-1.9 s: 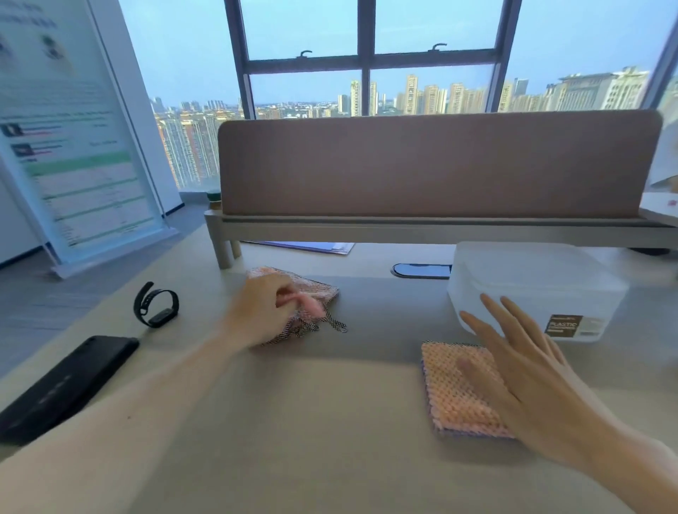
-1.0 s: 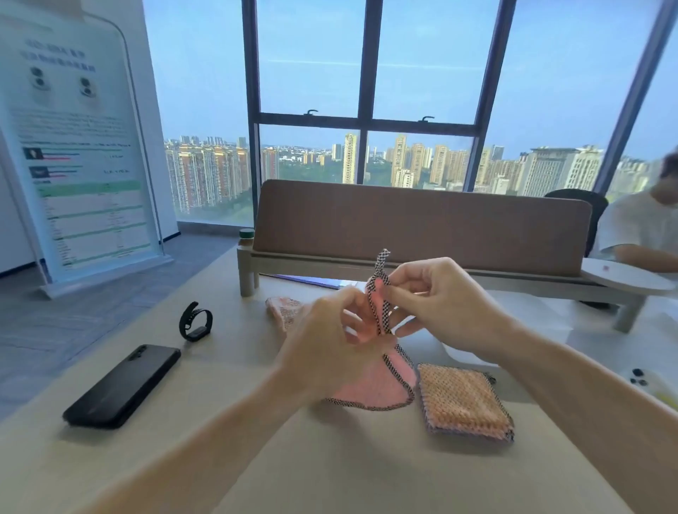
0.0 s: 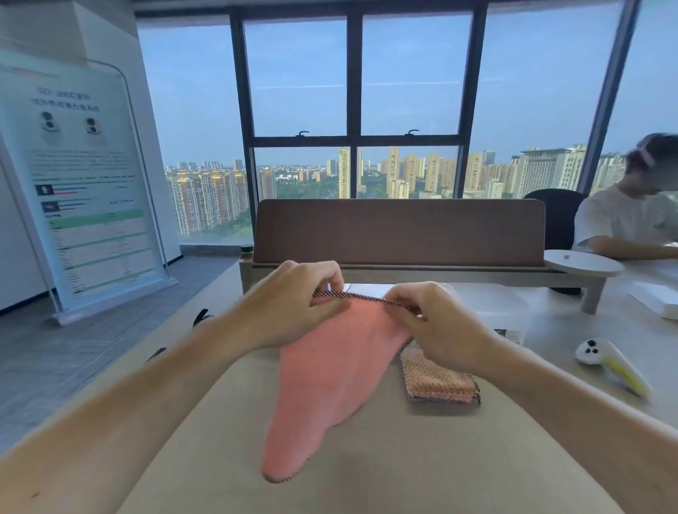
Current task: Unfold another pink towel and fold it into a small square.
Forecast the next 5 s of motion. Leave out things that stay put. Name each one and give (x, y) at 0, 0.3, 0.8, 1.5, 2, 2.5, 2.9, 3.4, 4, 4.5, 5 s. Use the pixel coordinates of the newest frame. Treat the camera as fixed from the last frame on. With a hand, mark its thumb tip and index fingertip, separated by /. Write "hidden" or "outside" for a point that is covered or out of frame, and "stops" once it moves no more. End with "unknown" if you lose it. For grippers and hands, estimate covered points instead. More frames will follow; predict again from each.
pink towel with checkered trim: (331, 371) (359, 370) (330, 401) (321, 437) (315, 424) (318, 396) (322, 392) (322, 393) (314, 392) (311, 390) (350, 381)
left hand: (351, 298)/(336, 297) (287, 316)/(285, 327) (265, 298)/(265, 309) (314, 397)/(312, 367) (254, 484)/(257, 473) (253, 412)/(262, 403) (279, 373)/(273, 370) (271, 370)/(274, 357) (290, 378)/(288, 360) (285, 366)/(278, 362) (361, 347)/(363, 355)
right hand: (391, 305)/(389, 322) (433, 320)/(428, 323) (387, 307)/(392, 314) (324, 405)/(338, 368) (371, 495)/(370, 475) (376, 394)/(370, 394) (370, 364)/(371, 362) (366, 360)/(368, 351) (331, 385)/(356, 351) (310, 406)/(322, 365) (364, 401)/(373, 367)

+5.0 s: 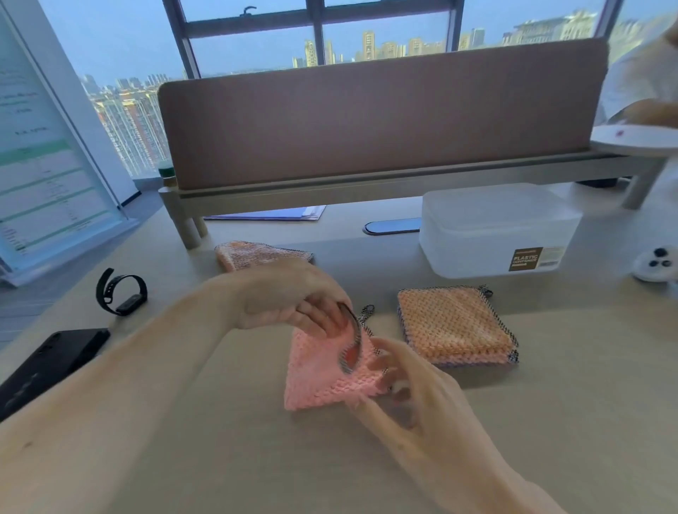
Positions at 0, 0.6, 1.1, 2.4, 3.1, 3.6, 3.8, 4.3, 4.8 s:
pink towel with checkered trim: (326, 366) (338, 371) (341, 364) (465, 300) (461, 284) (464, 313) stops
left hand: (341, 306)/(345, 316) (364, 321)/(360, 317) (342, 348)/(325, 312) (469, 250)/(471, 232) (427, 254)/(411, 251) (435, 290)/(429, 273) (437, 293)/(430, 276) (424, 296)/(420, 291) (433, 300)/(423, 291)
right hand: (349, 408)/(362, 339) (360, 443)/(361, 370) (358, 473)/(372, 396) (486, 260)/(451, 267) (478, 267)/(470, 264) (472, 301)/(485, 255) (484, 308)/(487, 274) (507, 325)/(500, 322) (506, 342)/(496, 325)

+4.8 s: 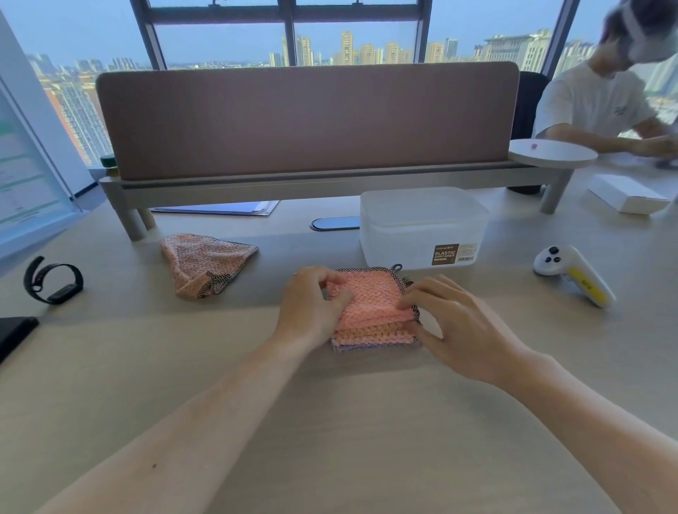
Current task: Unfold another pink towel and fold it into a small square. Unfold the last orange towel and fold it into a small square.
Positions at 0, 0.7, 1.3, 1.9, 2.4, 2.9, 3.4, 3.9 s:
orange towel with checkered trim: (206, 264) (206, 264) (206, 264) (163, 263) (52, 352) hidden hidden hidden
left hand: (353, 289)/(346, 281) (372, 312)/(361, 273) (228, 278)/(213, 265) (193, 303)/(192, 304) (151, 261)/(143, 266) (117, 307)/(111, 268) outside outside
right hand: (408, 324)/(400, 310) (359, 307)/(367, 273) (358, 280)/(369, 240) (226, 294)/(227, 260) (152, 257)/(161, 234) (90, 189)/(85, 207) (194, 229)/(193, 317) (276, 297)/(285, 309)

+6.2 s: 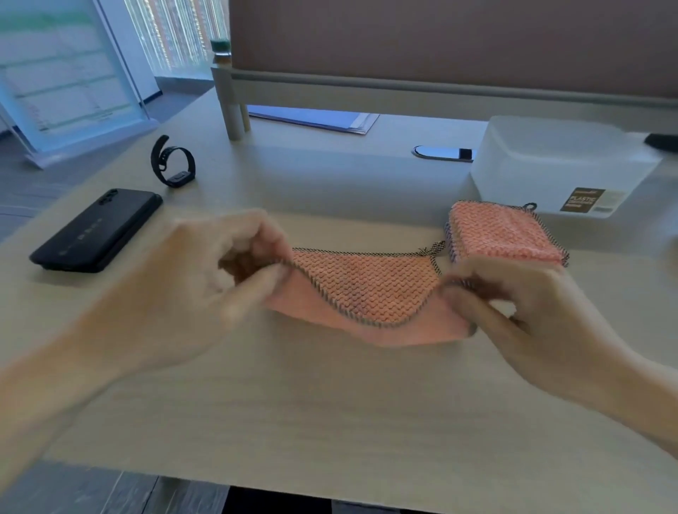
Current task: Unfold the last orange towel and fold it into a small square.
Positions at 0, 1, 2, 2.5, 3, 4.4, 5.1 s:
orange towel with checkered trim: (366, 297) (358, 285) (358, 274) (348, 280) (347, 268) (429, 291) (418, 271)
left hand: (295, 273)/(299, 271) (298, 234)/(291, 238) (357, 265)/(353, 228) (316, 246)/(305, 240) (331, 209)/(322, 209) (431, 289)/(424, 249) (438, 238)/(415, 242)
right hand: (445, 291)/(434, 301) (445, 251)/(434, 257) (359, 268)/(371, 234) (372, 266)/(406, 215) (347, 269)/(365, 229) (457, 295)/(445, 260) (453, 260)/(456, 249)

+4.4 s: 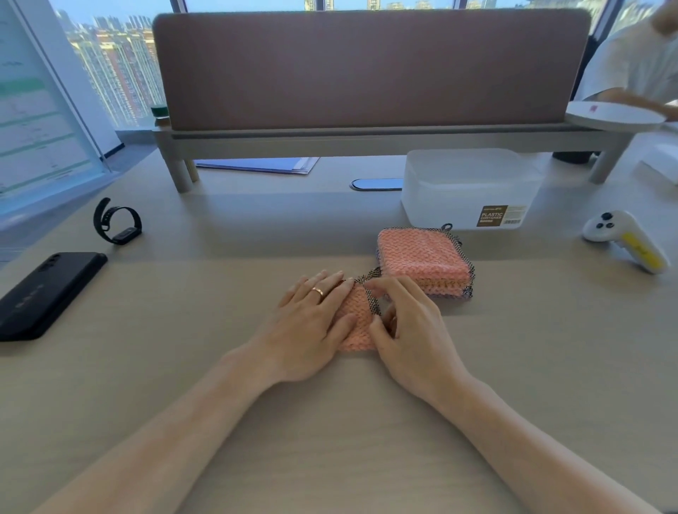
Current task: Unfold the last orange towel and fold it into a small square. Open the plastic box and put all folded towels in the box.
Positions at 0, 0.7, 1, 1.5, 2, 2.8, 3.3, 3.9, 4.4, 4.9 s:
pink towel with checkered trim: (424, 254) (424, 254) (424, 254) (424, 254) (424, 254) (362, 270) (309, 256) stops
orange towel with checkered trim: (355, 316) (338, 300) (409, 201) (424, 242) (423, 246) (345, 255) (283, 244) stops
stack of folded towels: (440, 288) (440, 288) (440, 288) (440, 288) (440, 288) (363, 277) (309, 265) stops
translucent lidded plastic box: (469, 189) (469, 189) (469, 189) (469, 189) (469, 189) (469, 189) (469, 189) (463, 193) (431, 251) (426, 253)
left hand: (351, 315)/(352, 277) (351, 269)/(333, 274) (406, 171)/(405, 170) (407, 218)/(377, 205) (408, 227)/(379, 209) (361, 255)/(354, 224) (385, 177)/(377, 166) (428, 178)/(430, 179) (385, 237)/(397, 218) (363, 138)/(384, 145)
right hand: (378, 317)/(364, 287) (363, 287)/(369, 276) (431, 176)/(438, 176) (442, 230)/(465, 194) (441, 238)/(459, 208) (361, 253)/(358, 266) (441, 166)/(439, 165) (500, 176)/(535, 173) (476, 235)/(512, 239) (514, 113)/(470, 148)

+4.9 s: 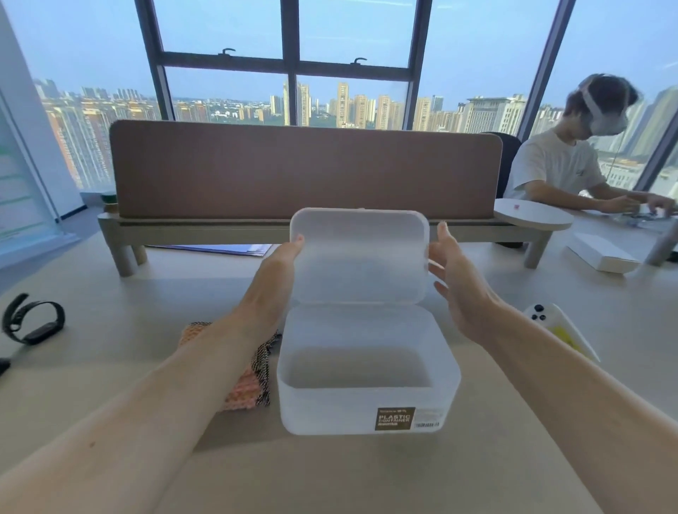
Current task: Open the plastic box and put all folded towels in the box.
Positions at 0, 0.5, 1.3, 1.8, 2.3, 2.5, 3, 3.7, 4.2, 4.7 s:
pink towel with checkered trim: (242, 394) (242, 394) (194, 377) (334, 314) (358, 372) hidden hidden hidden (355, 362) hidden
orange towel with checkered trim: (217, 348) (217, 348) (231, 327) (338, 270) (360, 324) (362, 342) (364, 350) (359, 355) (348, 306) (354, 356)
stack of folded towels: (242, 405) (242, 405) (187, 393) (332, 339) (358, 388) hidden hidden hidden hidden hidden
translucent lidded plastic box: (367, 360) (367, 369) (367, 386) stops
left hand: (303, 244)/(322, 251) (294, 268)/(303, 272) (237, 321)/(211, 317) (329, 275)/(323, 253) (339, 312)/(314, 299) (337, 334)/(311, 304) (329, 346)/(319, 316) (347, 385)/(360, 336) (312, 286)/(305, 280) (343, 330)/(344, 322)
right hand: (438, 230)/(403, 255) (415, 250)/(413, 268) (277, 295)/(299, 291) (369, 270)/(358, 284) (382, 331)/(399, 292) (384, 348)/(404, 317) (394, 355)/(396, 347) (385, 371)/(365, 335) (407, 270)/(419, 274) (365, 348)/(347, 307)

